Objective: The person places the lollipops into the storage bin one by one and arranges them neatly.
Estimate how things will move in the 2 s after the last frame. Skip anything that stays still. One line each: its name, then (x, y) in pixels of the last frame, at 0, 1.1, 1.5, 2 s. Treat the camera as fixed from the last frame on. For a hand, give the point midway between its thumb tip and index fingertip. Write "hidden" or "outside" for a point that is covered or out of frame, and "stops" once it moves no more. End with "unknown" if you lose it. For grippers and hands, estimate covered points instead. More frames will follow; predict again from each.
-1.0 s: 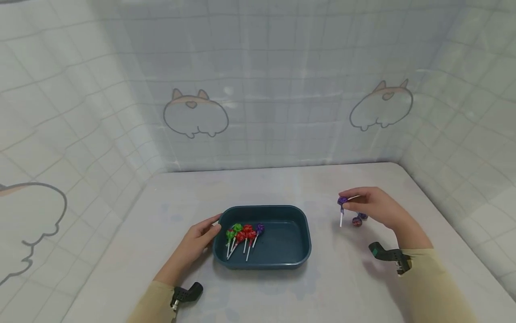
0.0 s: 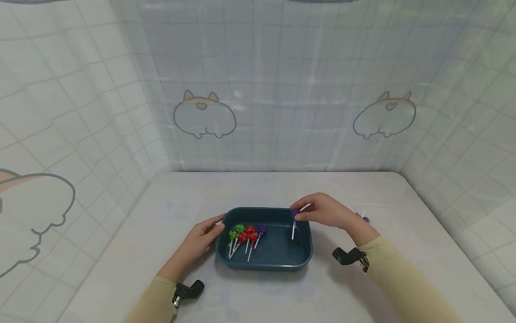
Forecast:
purple lollipop: (294, 219) (269, 240) stops
right hand: (287, 215) (262, 238) stops

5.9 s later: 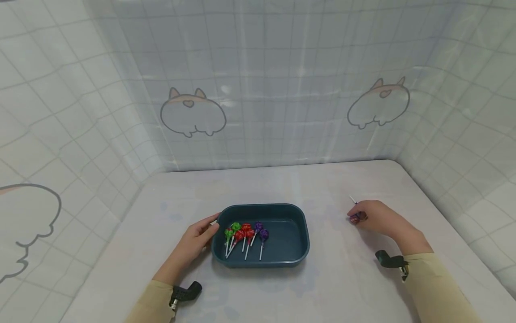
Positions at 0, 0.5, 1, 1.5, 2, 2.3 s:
purple lollipop: (355, 218) (349, 209) (345, 205) (344, 209) (340, 211) (338, 212)
right hand: (348, 223) (341, 212) (336, 208) (333, 209) stops

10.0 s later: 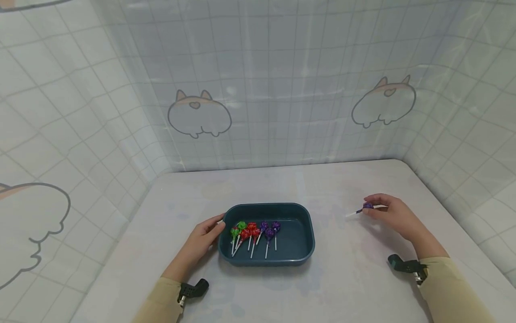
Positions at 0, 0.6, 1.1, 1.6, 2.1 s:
purple lollipop: (364, 208) (369, 208) (356, 202) (327, 204) (296, 217)
right hand: (359, 208) (361, 204) (349, 199) (320, 201) (288, 213)

